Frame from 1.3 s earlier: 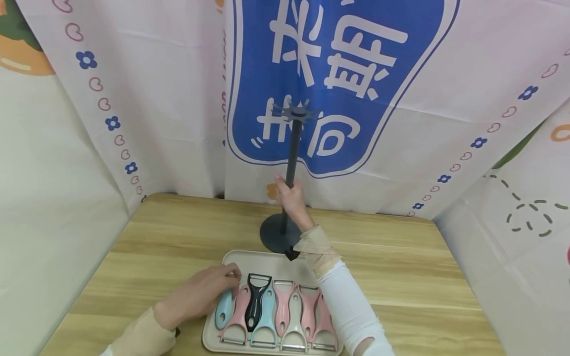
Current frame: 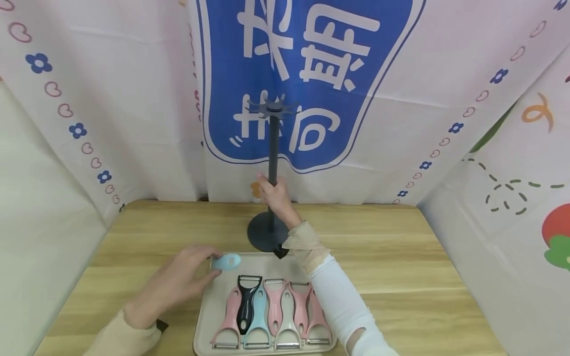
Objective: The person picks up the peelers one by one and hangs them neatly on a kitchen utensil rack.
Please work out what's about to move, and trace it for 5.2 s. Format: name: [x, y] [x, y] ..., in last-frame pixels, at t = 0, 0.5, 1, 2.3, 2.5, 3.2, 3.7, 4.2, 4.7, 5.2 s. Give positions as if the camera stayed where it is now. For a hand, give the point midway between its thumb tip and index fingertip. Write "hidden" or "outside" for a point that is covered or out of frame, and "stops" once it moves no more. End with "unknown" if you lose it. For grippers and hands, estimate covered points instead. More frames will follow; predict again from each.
light blue peeler: [220, 263] [227, 239] [234, 218] [237, 155] [235, 144] [239, 131] [242, 128] [248, 133] [252, 133] [254, 132]
left hand: [215, 265] [222, 242] [229, 224] [229, 159] [226, 149] [230, 137] [234, 135] [239, 138] [244, 139] [245, 139]

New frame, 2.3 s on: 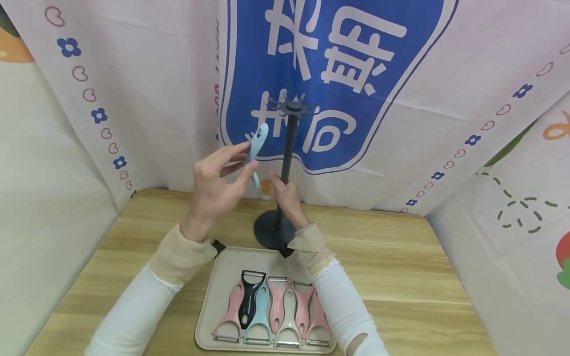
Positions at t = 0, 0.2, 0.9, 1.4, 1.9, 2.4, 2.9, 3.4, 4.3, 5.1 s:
light blue peeler: [254, 151] [253, 140] [258, 128] [261, 125] [266, 130] [270, 131] stops
left hand: [247, 155] [245, 145] [249, 133] [253, 131] [257, 135] [262, 136] [263, 136] [261, 136] [235, 189] [246, 250]

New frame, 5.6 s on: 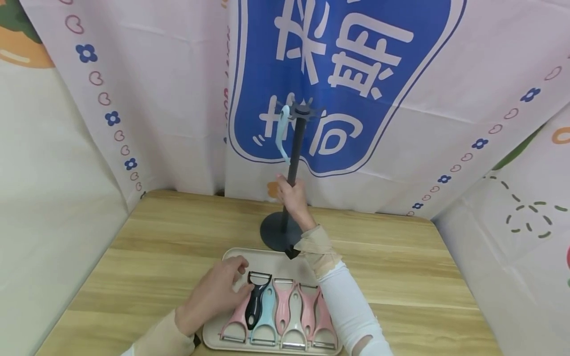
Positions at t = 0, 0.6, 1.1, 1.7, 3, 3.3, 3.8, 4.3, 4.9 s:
pink peeler: [239, 315] [240, 309] [237, 306] [233, 297] [248, 242] [248, 225] [251, 212] [256, 201] [265, 186]
left hand: [244, 276] [235, 300] [231, 303] [227, 294] [244, 238] [243, 221] [246, 209] [251, 199] [261, 185]

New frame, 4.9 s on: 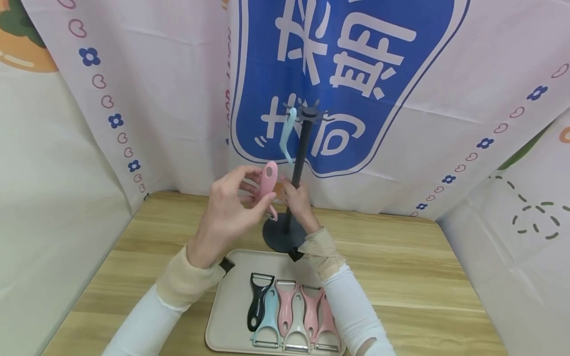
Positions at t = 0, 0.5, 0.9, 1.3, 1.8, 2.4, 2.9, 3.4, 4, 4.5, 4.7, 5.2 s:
pink peeler: [266, 188] [274, 172] [276, 161] [283, 152] [287, 144] [289, 142] [294, 143] stops
left hand: [262, 187] [266, 172] [269, 161] [276, 153] [280, 143] [281, 139] [286, 141] [288, 141] [289, 141] [284, 143] [279, 145] [269, 176]
right hand: [277, 187] [278, 186] [277, 186] [276, 188] [276, 186] [273, 182] [273, 174] [275, 173] [274, 184] [277, 188] stops

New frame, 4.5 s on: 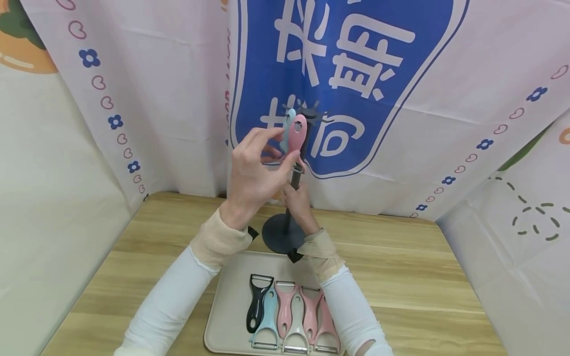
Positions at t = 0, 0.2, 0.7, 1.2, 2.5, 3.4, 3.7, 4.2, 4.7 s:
left hand: [283, 144] [278, 146] [268, 177] [259, 210] [255, 289] [250, 293] [252, 296] [249, 299] [239, 299]

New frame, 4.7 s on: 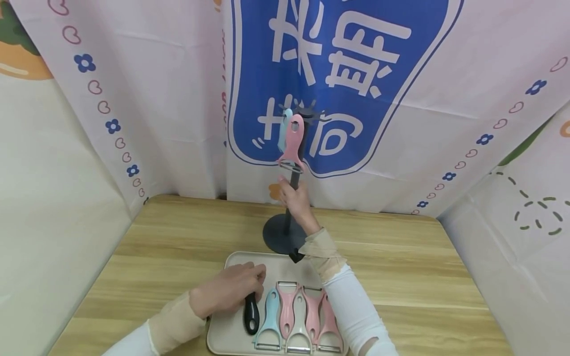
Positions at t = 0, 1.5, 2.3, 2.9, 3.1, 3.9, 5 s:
black peeler: [250, 306] [253, 251] [253, 192] [254, 157] [256, 151] [265, 131] [276, 129]
left hand: [240, 300] [248, 255] [249, 194] [249, 157] [250, 152] [259, 133] [270, 131]

